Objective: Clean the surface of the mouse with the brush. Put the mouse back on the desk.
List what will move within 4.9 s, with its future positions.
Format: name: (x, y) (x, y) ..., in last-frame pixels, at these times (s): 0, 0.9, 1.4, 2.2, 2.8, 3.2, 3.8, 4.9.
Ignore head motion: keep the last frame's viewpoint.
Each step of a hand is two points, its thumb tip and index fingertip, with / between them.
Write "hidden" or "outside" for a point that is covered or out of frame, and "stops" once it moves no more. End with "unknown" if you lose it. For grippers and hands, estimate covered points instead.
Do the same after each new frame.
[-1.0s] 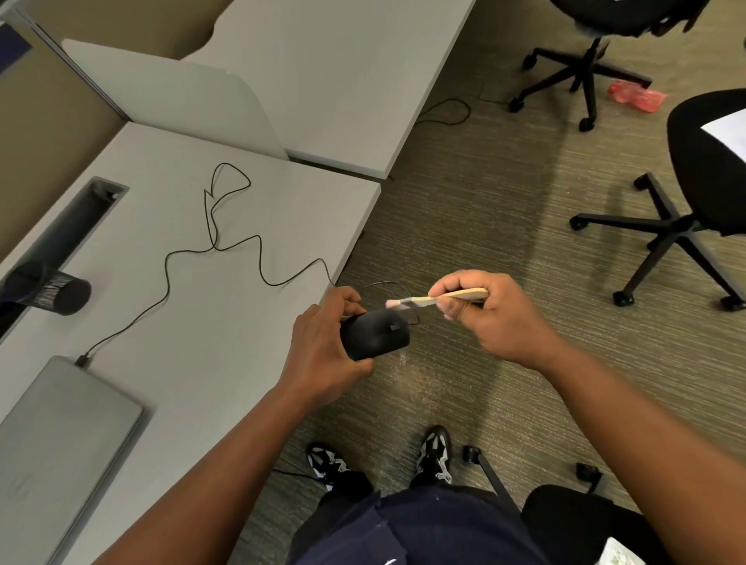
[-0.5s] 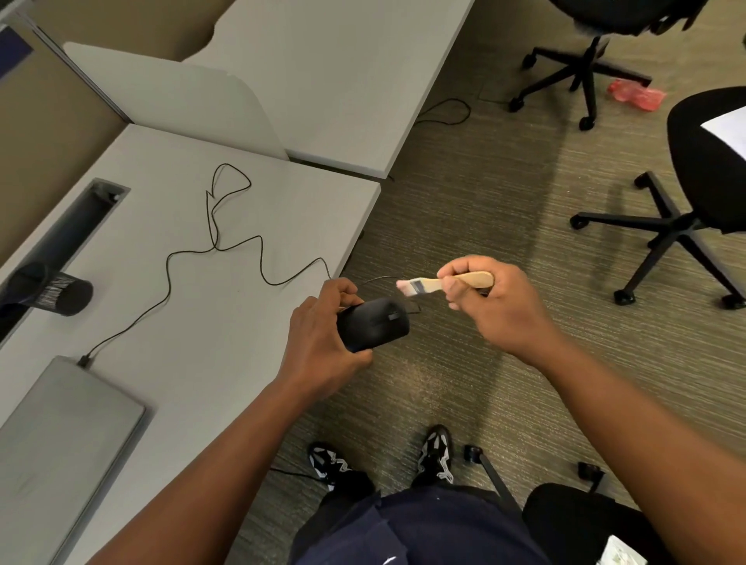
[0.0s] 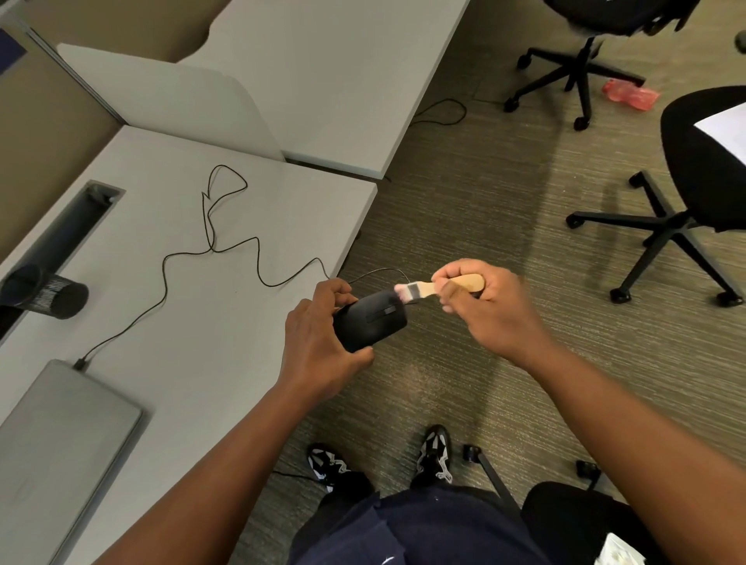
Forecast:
black wired mouse: (369, 320) (369, 321) (367, 314) (365, 308) (371, 309) (365, 308) (343, 319) (307, 304)
small wooden-handled brush: (441, 287) (428, 301) (427, 298) (417, 315) (428, 311) (451, 275) (403, 292) (336, 276)
left hand: (377, 354)/(355, 293) (379, 355)/(361, 299) (383, 345)/(351, 287) (385, 336)/(339, 283) (390, 332)/(338, 290) (379, 326)/(332, 294) (372, 345)/(324, 305) (313, 358)/(297, 310)
right hand: (439, 280)/(433, 282) (432, 307)/(420, 305) (428, 297)/(420, 298) (418, 312)/(411, 316) (431, 306)/(424, 308) (452, 279)/(439, 271) (340, 331)/(382, 280) (299, 336)/(321, 276)

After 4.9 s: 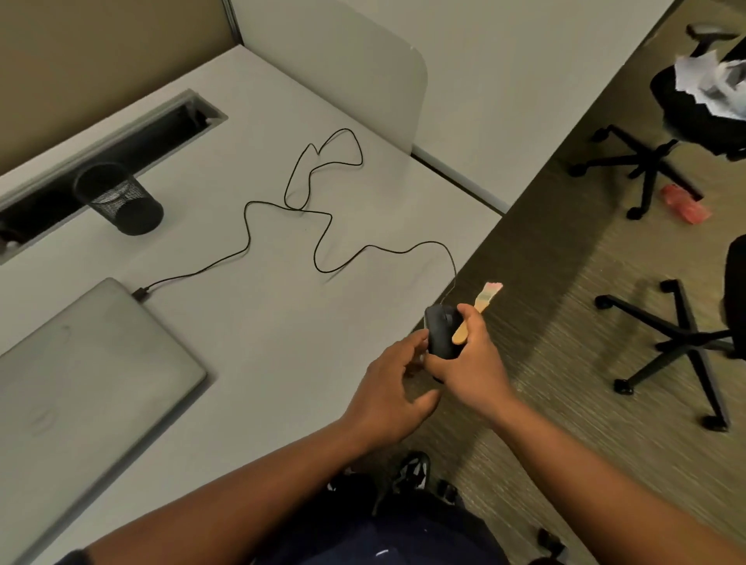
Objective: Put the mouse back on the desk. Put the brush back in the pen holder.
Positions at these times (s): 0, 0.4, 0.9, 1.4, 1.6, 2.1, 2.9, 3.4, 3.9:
black wired mouse: (444, 331) (387, 302) (351, 238) (340, 223) (341, 222) hidden hidden (333, 244) hidden
small wooden-handled brush: (477, 311) (410, 279) (367, 215) (350, 201) (350, 201) (314, 187) (126, 173) (115, 188) hidden
left hand: (438, 392)/(426, 331) (349, 327)/(336, 294) (310, 254)/(299, 224) (327, 234)/(320, 214) (329, 234)/(322, 215) (286, 246)/(282, 231) (120, 320)/(117, 295) (101, 318)/(109, 297) (103, 318)/(110, 297)
right hand: (418, 359)/(452, 302) (382, 332)/(387, 285) (353, 270)/(352, 229) (341, 248)/(337, 213) (339, 246)/(337, 212) (330, 203)/(314, 181) (126, 176)/(120, 172) (112, 189)/(115, 191) (98, 210)/(116, 203)

